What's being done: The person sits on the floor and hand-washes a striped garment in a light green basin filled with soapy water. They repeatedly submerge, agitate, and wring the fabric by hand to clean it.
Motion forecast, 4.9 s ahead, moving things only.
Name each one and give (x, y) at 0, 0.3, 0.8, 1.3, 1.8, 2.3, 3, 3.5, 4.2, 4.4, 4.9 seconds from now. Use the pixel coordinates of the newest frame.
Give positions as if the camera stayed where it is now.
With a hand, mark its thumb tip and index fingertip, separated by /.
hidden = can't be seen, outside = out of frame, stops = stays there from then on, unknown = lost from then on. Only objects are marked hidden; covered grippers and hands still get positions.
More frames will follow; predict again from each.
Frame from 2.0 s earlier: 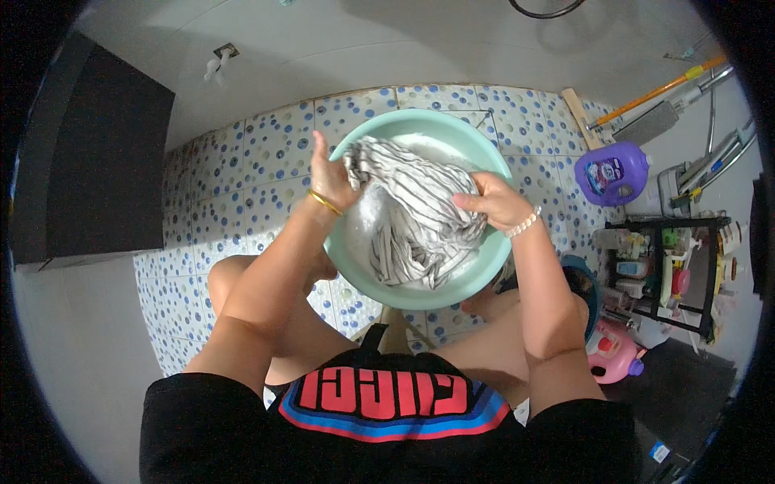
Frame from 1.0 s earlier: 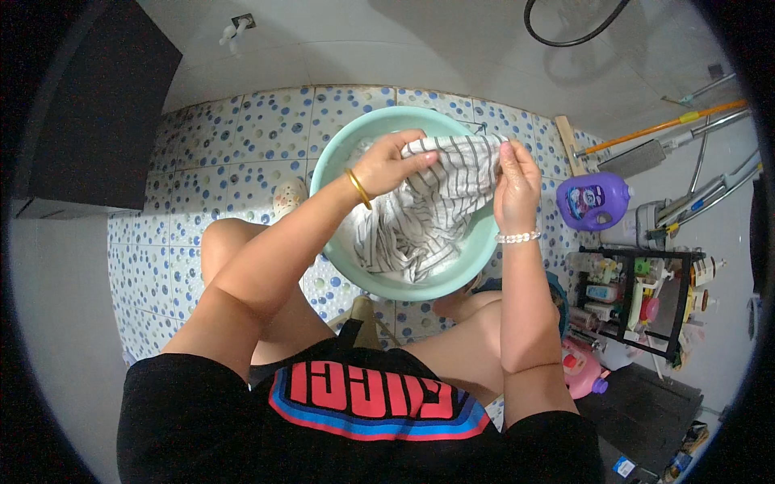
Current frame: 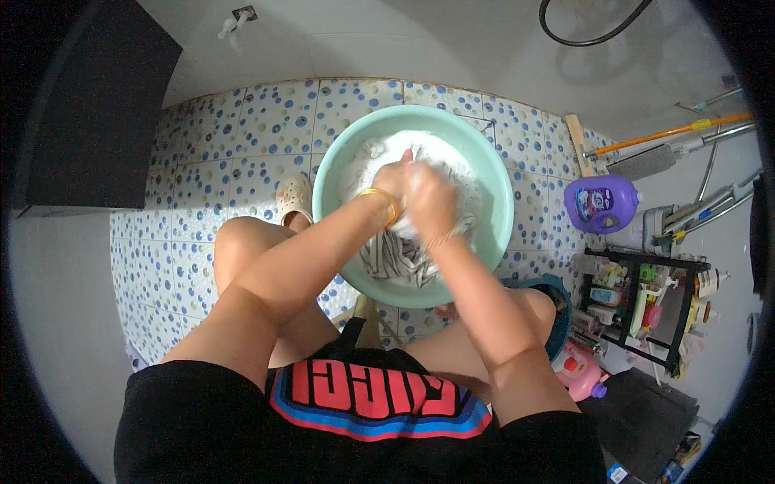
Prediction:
white garment with dark stripes: (409, 230) (405, 229) (408, 216) (409, 231) (410, 232) (418, 228) (449, 227) (452, 225) (452, 216) (452, 216) (424, 242)
left hand: (407, 151)/(421, 166) (416, 140)/(422, 160) (395, 163)/(391, 147) (406, 163)/(401, 166) (434, 170)/(434, 180) (388, 218)/(373, 201) (437, 158)/(432, 189) (461, 148)/(473, 158) (479, 133)/(449, 178) (455, 131)/(475, 160) (415, 203)/(418, 204)
right hand: (406, 170)/(417, 174) (408, 167)/(419, 176) (426, 190)/(440, 170) (433, 171)/(446, 162) (433, 160)/(435, 170) (408, 220)/(424, 203) (518, 189)/(496, 182) (496, 193)/(484, 189) (543, 174)/(522, 175) (533, 178)/(514, 201) (411, 299)/(442, 303)

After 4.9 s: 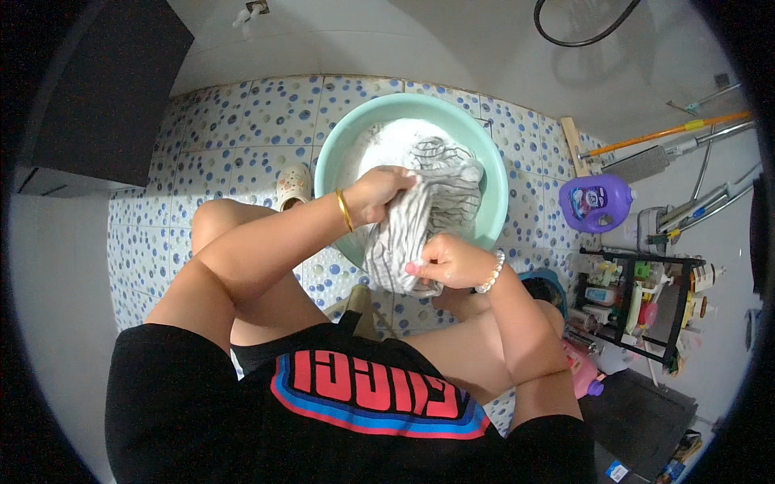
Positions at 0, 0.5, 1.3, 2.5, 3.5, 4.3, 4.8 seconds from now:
white garment with dark stripes: (421, 215) (416, 212) (418, 190) (429, 196) (452, 206) (409, 200) (423, 224)
left hand: (414, 181)/(417, 182) (437, 155)/(442, 158) (421, 123)/(436, 123) (394, 116)/(393, 123) (441, 122)/(432, 104) (383, 186)/(371, 180) (417, 224)/(408, 233)
right hand: (409, 269)/(439, 276) (457, 168)/(441, 170) (453, 136)/(459, 131) (494, 153)/(490, 155) (490, 161)/(508, 143) (419, 195)/(433, 190) (444, 212)/(441, 215)

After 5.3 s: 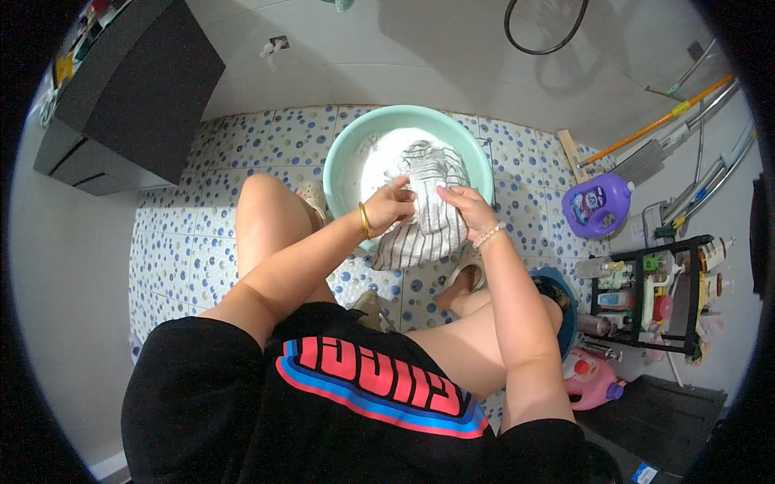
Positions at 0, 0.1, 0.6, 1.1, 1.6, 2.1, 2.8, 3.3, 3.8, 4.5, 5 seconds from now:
white garment with dark stripes: (426, 208) (426, 209) (421, 195) (423, 181) (420, 174) (423, 166) (420, 167) (414, 167) (419, 160) (414, 194) (418, 180)
left hand: (414, 209)/(420, 191) (420, 211)/(428, 184) (415, 167)/(425, 147) (436, 148)/(450, 128) (437, 136)/(440, 121) (418, 93)/(426, 100) (423, 137)/(416, 125) (419, 123)/(430, 139) (408, 121)/(416, 114) (399, 173)/(388, 174) (422, 142)/(406, 127)
right hand: (440, 190)/(431, 196) (432, 195)/(424, 190) (457, 167)/(457, 154) (471, 155)/(469, 141) (470, 137)/(463, 131) (467, 131)/(461, 130) (449, 129)/(450, 116) (448, 125)/(445, 110) (463, 117)/(467, 109) (422, 185)/(441, 179) (456, 137)/(449, 127)

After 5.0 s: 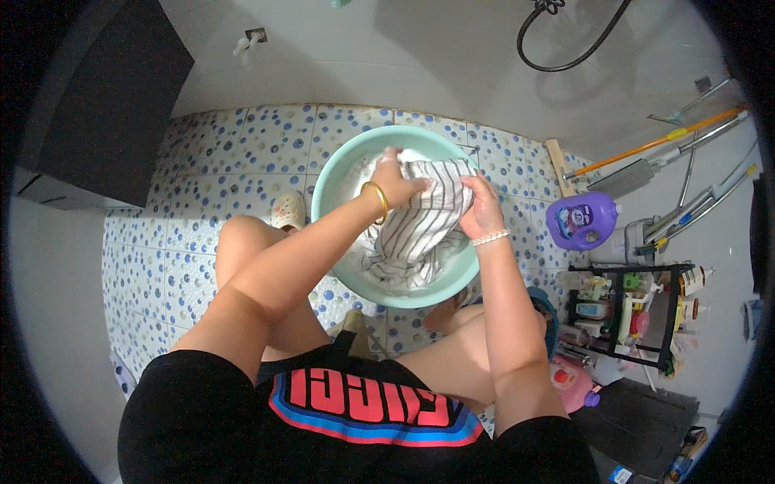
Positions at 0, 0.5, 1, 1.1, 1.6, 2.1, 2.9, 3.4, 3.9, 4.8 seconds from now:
white garment with dark stripes: (419, 220) (424, 230) (412, 214) (405, 225) (418, 220) (414, 222) (422, 225) (414, 237) (422, 217) (418, 221)
left hand: (425, 176)/(405, 153) (434, 176)/(447, 184) (394, 154)/(409, 157) (393, 163)/(412, 172) (395, 177)/(398, 189) (374, 188)/(363, 179) (389, 175)/(406, 188) (421, 186)/(431, 198) (397, 169)/(404, 185) (400, 201)/(392, 184)
right hand: (465, 177)/(458, 163) (470, 176)/(465, 178) (455, 178)/(457, 160) (412, 186)/(415, 173) (382, 184)/(385, 195) (376, 206)/(378, 195) (385, 184)/(390, 197) (440, 177)/(435, 191) (378, 210)/(386, 210) (463, 193)/(465, 185)

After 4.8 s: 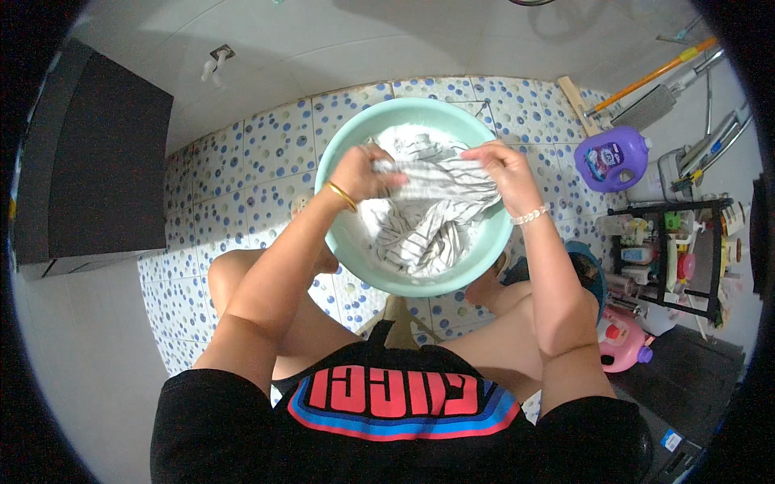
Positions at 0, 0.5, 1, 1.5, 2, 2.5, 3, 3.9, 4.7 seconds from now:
white garment with dark stripes: (429, 201) (417, 213) (431, 205) (421, 207) (431, 201) (443, 210) (439, 205) (409, 198) (404, 185)
left hand: (404, 183)/(393, 166) (394, 147)/(402, 146) (415, 143)/(429, 157) (423, 129)/(439, 142) (347, 110)/(361, 116) (452, 176)/(458, 171) (414, 149)/(410, 111) (388, 151)/(418, 143) (372, 150)/(390, 153)
right hand: (470, 161)/(472, 150) (424, 162)/(419, 155) (400, 166)/(408, 177) (436, 133)/(440, 151) (462, 197)/(465, 194) (473, 169)/(472, 140) (503, 166)/(504, 151) (459, 167)/(451, 156) (449, 147)/(440, 141)

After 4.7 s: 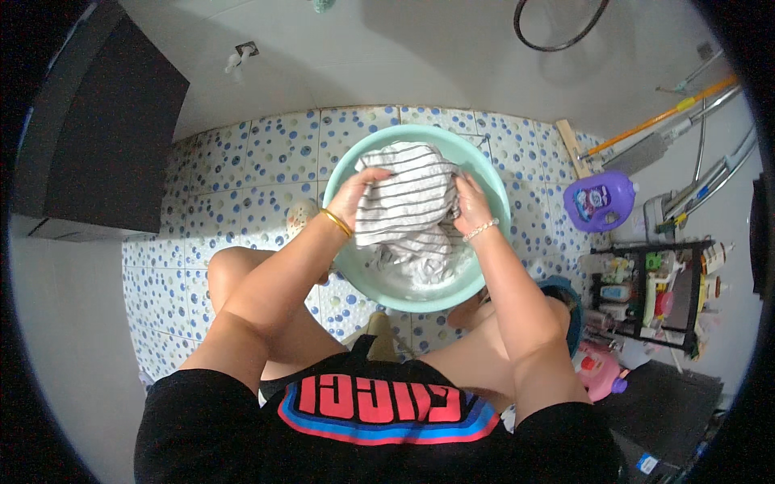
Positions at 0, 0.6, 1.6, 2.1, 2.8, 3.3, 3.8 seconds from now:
white garment with dark stripes: (409, 206) (420, 220) (423, 217) (435, 218) (439, 220) (425, 221) (436, 216)
left hand: (387, 169)/(402, 174) (408, 169)/(421, 181) (380, 166)/(392, 181) (421, 200)/(429, 205) (419, 206)/(417, 185) (411, 175)/(413, 165) (409, 170)/(423, 189)
right hand: (454, 176)/(447, 169) (419, 166)/(427, 186) (388, 188)/(393, 185) (402, 208)/(408, 210) (489, 205)/(491, 191) (457, 187)/(461, 179) (408, 195)/(414, 193)

